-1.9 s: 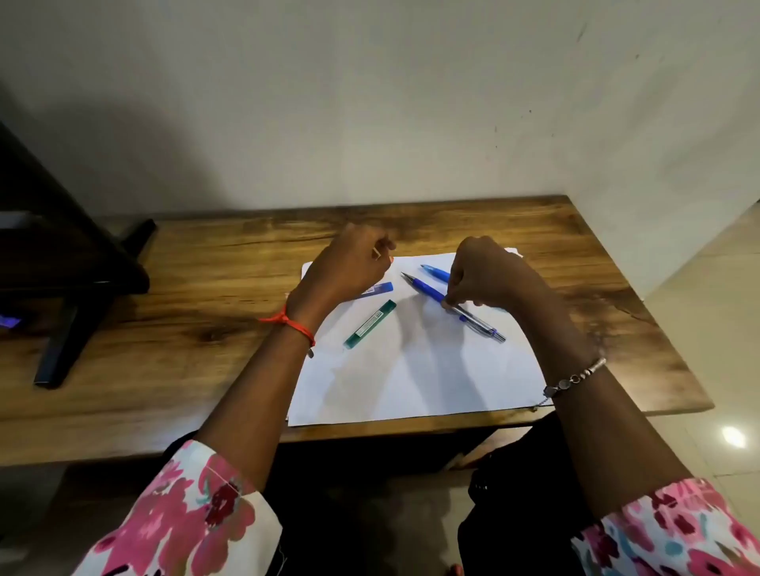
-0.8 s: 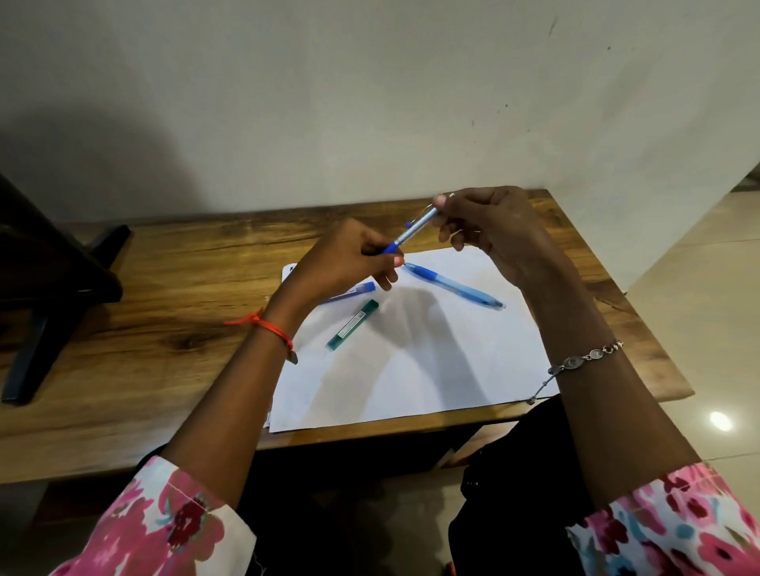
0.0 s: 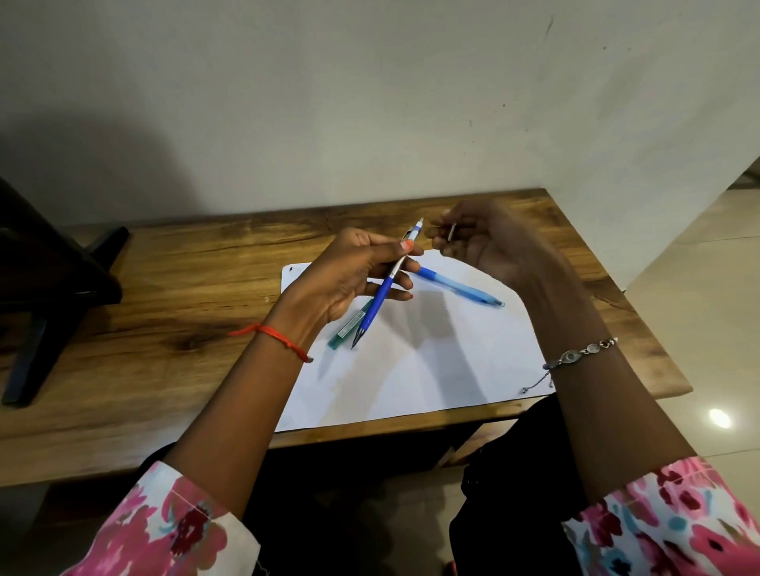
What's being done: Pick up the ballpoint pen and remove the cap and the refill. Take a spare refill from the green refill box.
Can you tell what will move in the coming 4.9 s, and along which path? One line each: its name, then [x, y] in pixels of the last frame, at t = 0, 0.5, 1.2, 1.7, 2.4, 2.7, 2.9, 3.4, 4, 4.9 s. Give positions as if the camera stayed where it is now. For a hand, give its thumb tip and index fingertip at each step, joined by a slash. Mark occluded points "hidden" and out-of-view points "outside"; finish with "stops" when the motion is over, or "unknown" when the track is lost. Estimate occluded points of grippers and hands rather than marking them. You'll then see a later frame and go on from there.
blue and silver pen: [388, 281] [394, 306] [383, 295] [396, 297] [442, 307] stops
silver pen cap: [451, 232] [487, 231] [419, 337] stops
green refill box: [347, 328] [347, 328] [347, 328] [347, 328] [347, 328] [347, 328] [347, 328] [347, 328] [354, 326] [397, 300]
green refill box cap: [371, 305] [371, 305] [371, 305] [371, 305] [371, 305] [371, 305] [371, 305] [371, 305] [372, 305] [416, 272]
left hand: [410, 245]/[423, 257] [420, 265]/[431, 278] [409, 256]/[414, 268] [424, 291]/[423, 275] [421, 297]/[426, 290] [415, 282]/[416, 264] [369, 256]/[371, 243] [361, 288]/[362, 277] [378, 312]/[358, 301] [418, 281]/[405, 284]
right hand: [440, 218]/[436, 223] [455, 209]/[454, 219] [450, 295]/[451, 290] [447, 286]/[431, 269] [475, 312]/[471, 305] [473, 305]/[473, 297] [471, 290]/[471, 286] [460, 256]/[463, 257] [457, 255]/[460, 255] [412, 265]/[406, 265]

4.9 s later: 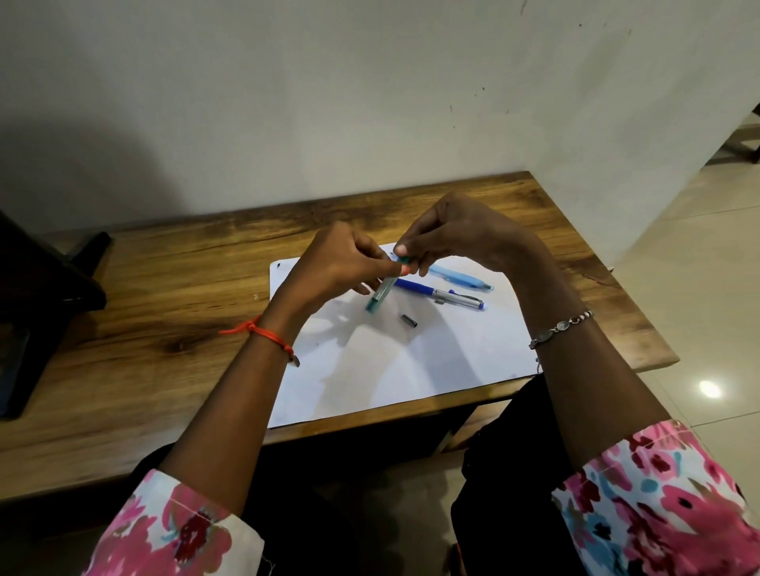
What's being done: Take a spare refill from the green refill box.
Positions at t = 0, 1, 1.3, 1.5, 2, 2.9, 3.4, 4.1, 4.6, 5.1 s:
green refill box: [385, 287] [398, 270] [382, 268] [375, 264] [373, 267] [391, 272] [395, 269] [394, 265] [394, 265] [390, 245]
green refill box cap: [404, 260] [427, 239] hidden hidden hidden hidden hidden hidden hidden hidden
thin spare refill: hidden hidden hidden hidden hidden [413, 241] [412, 238] [414, 228] [421, 217] [423, 208]
left hand: [406, 269]/[394, 273] [400, 256]/[415, 258] [392, 255]/[401, 262] [387, 255]/[390, 262] [382, 259]/[389, 262] [393, 261]/[409, 258] [395, 257]/[410, 255] [395, 252]/[409, 248] [393, 253]/[408, 249] [387, 236]/[405, 232]
right hand: [400, 253]/[394, 254] [417, 231]/[411, 239] [413, 261]/[399, 256] [412, 269]/[396, 265] [414, 269]/[399, 268] [406, 232]/[402, 244] [409, 230]/[410, 237] [410, 211]/[415, 222] [424, 187]/[431, 200] [427, 174]/[435, 193]

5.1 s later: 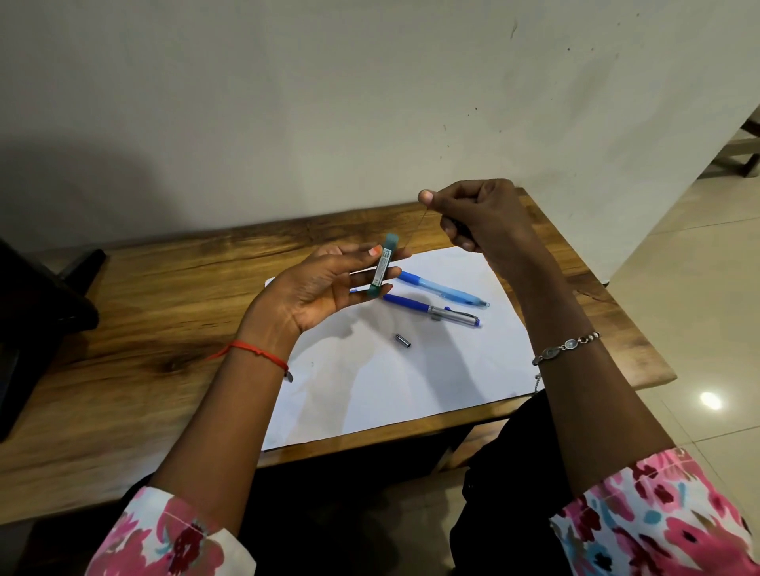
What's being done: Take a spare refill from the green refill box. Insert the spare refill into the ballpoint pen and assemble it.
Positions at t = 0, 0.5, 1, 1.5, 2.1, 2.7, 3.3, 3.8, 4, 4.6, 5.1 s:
blue and silver pen: [427, 309] [427, 309] [427, 309] [427, 309] [427, 309] [427, 309] [427, 309] [427, 308] [427, 308] [396, 232] [399, 236]
green refill box: [384, 264] [380, 267] [378, 269] [379, 274] [380, 284] [375, 286] [353, 325] stops
green refill box cap: hidden [456, 222] [432, 199] [400, 243] [399, 260] [393, 270] [376, 320] stops
thin spare refill: [417, 227] [412, 229] [409, 231] hidden hidden hidden hidden [432, 231] [433, 230] [467, 155] [456, 162]
left hand: [381, 254]/[399, 250] [378, 254]/[394, 252] [380, 255]/[393, 255] [384, 256]/[397, 259] [385, 269]/[395, 272] [373, 260]/[382, 264] [381, 262]/[386, 262] [410, 296]/[417, 287] [413, 298]/[422, 289] [382, 251]/[388, 245] [385, 253]/[388, 246]
right hand: [421, 194]/[428, 212] [455, 215]/[433, 216] [434, 207]/[424, 194] [404, 243]/[400, 234] [403, 257]/[398, 244] [398, 269]/[398, 263] [396, 249]/[396, 259] [431, 226]/[433, 235] [435, 225]/[435, 232] [467, 154]/[467, 136] [453, 163]/[453, 143]

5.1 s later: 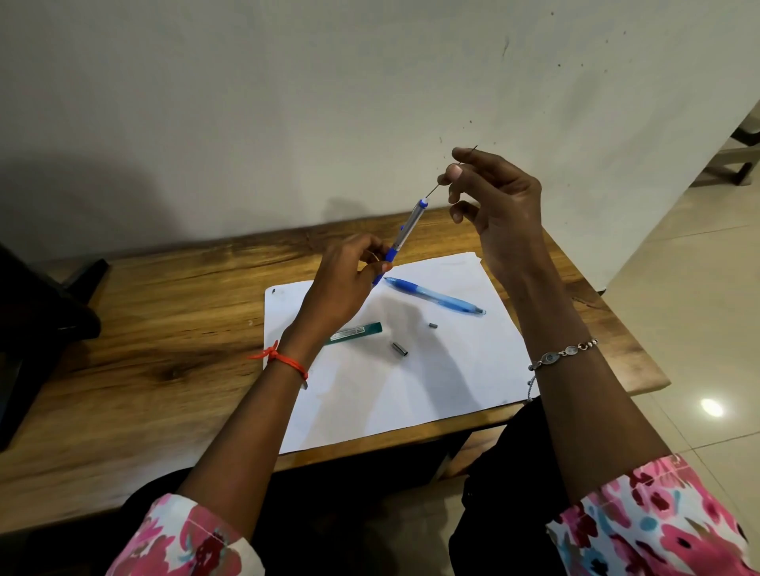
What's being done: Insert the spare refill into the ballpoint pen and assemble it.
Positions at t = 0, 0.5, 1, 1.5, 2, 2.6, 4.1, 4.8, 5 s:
silver pen cap: [399, 349] [399, 349] [399, 349] [399, 349] [399, 349] [399, 349] [399, 349] [397, 311] [397, 300]
small grey pen plug: [432, 325] [432, 325] [432, 325] [432, 325] [430, 270] [428, 188] [426, 192] [414, 177] [413, 176]
right hand: [449, 174]/[448, 156] [451, 175]/[450, 156] [423, 199]/[422, 173] [426, 295]/[429, 293] [421, 313]/[424, 307] [437, 188]/[435, 173] [431, 198]/[428, 178] [391, 352]/[405, 346] [396, 299]/[398, 302]

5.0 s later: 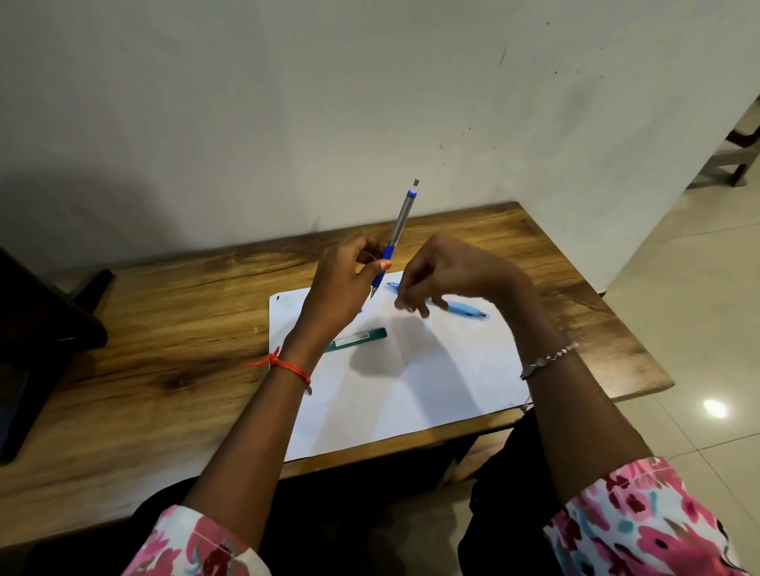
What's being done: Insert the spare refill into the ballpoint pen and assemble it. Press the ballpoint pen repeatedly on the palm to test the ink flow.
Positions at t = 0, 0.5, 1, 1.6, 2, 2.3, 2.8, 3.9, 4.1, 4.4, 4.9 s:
blue and silver pen: [393, 240] [402, 247] [405, 251] [405, 249] [420, 232] [469, 227] [495, 221] [493, 222] [493, 221] [493, 220] [488, 224]
silver pen cap: [401, 305] [452, 179] [433, 192] [433, 193] [437, 167] [512, 167] [546, 166] [537, 161] [537, 161] [536, 159] [528, 163]
left hand: [382, 258]/[385, 251] [391, 264]/[394, 258] [394, 268]/[396, 261] [392, 263]/[396, 257] [410, 255]/[416, 246] [405, 254]/[422, 263] [427, 295]/[443, 296] [434, 301]/[448, 300] stops
right hand: [400, 304]/[402, 307] [458, 177]/[454, 166] [439, 188]/[444, 165] [434, 193]/[434, 176] [426, 184]/[405, 183] [514, 154]/[490, 199] [541, 154]/[514, 186] [535, 149]/[496, 176] [533, 149]/[493, 173] [531, 150]/[488, 170] [523, 151]/[482, 174]

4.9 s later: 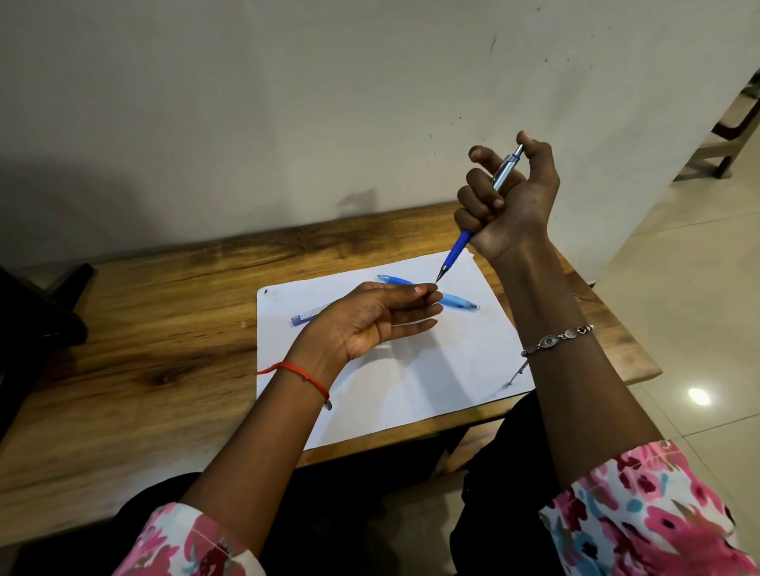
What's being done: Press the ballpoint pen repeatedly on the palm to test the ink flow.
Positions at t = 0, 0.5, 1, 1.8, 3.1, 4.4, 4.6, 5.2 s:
right hand: [514, 139]/[472, 162] [514, 139]/[472, 163] [515, 140]/[475, 162] [515, 140]/[474, 163] [515, 141]/[475, 165] [517, 144]/[478, 164] [516, 145]/[479, 163] [501, 130]/[460, 170]

